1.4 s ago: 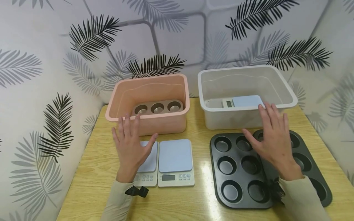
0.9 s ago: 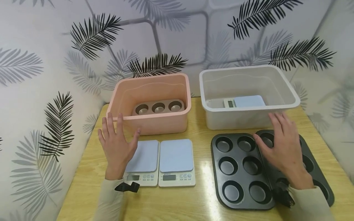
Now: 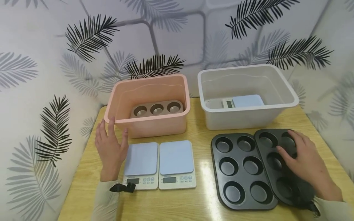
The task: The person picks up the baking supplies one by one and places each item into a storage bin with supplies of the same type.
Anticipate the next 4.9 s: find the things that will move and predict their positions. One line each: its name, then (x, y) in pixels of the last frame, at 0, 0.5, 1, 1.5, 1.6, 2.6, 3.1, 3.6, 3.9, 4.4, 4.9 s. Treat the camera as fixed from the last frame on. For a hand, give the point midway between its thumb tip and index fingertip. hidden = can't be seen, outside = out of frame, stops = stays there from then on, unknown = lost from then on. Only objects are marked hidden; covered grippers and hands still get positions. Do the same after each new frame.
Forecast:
dark six-cup muffin tray: (291, 166) (291, 166) (291, 166) (290, 166) (291, 166) (293, 167) (302, 164) (291, 151) (284, 143) (255, 127) (223, 110)
right hand: (276, 135) (293, 145) (301, 153) (300, 152) (300, 151) (301, 149) (316, 147) unknown

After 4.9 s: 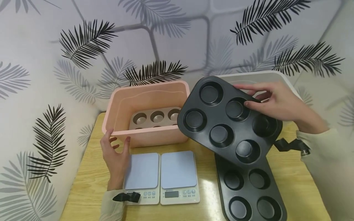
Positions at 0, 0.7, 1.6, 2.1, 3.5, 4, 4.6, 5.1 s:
dark six-cup muffin tray: (229, 122) (200, 102) (150, 87) (150, 104) (158, 121) stops
right hand: (236, 96) (203, 78) (158, 66) (152, 85) (154, 99) (165, 103) (202, 116) (226, 128)

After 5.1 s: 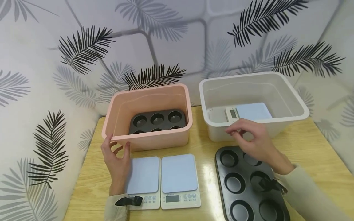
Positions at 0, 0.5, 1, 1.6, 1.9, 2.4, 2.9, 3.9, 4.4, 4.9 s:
right hand: (225, 131) (246, 145) (259, 153) (264, 161) (265, 164) (264, 164) (263, 167) (261, 167) (262, 164) (263, 160)

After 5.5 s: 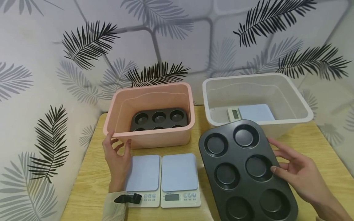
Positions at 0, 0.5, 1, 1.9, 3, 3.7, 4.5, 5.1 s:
dark six-cup muffin tray: (243, 173) (229, 150) (211, 112) (169, 82) (154, 107) (156, 116) (158, 122) (158, 122)
right hand: (263, 150) (250, 127) (232, 94) (179, 62) (151, 88) (149, 98) (159, 95) (167, 101)

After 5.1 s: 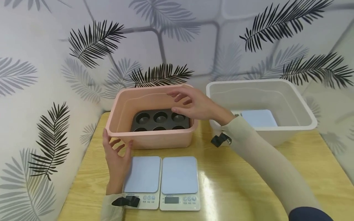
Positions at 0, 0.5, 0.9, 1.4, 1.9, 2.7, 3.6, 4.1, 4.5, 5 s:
white digital kitchen scale: (142, 182) (142, 182) (142, 182) (142, 182) (142, 182) (143, 182) (144, 181) (142, 179) (149, 180) (172, 177)
left hand: (125, 134) (127, 142) (130, 150) (134, 160) (136, 165) (135, 165) (136, 166) (135, 163) (141, 161) (161, 153)
right hand: (171, 103) (198, 105) (219, 107) (258, 109) (279, 118) (291, 119) (291, 118) (289, 118) (290, 121) (289, 127)

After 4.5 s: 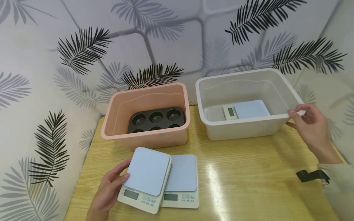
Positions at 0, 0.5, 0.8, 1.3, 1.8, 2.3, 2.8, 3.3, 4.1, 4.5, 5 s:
white digital kitchen scale: (145, 179) (165, 175) (176, 167) (190, 141) (202, 121) (213, 107) (228, 98) (233, 95) (244, 104) (249, 110) (251, 113)
left hand: (137, 161) (155, 153) (166, 143) (179, 120) (190, 100) (203, 87) (219, 80) (226, 77) (242, 88) (247, 96) (251, 101)
right hand: (282, 112) (282, 118) stops

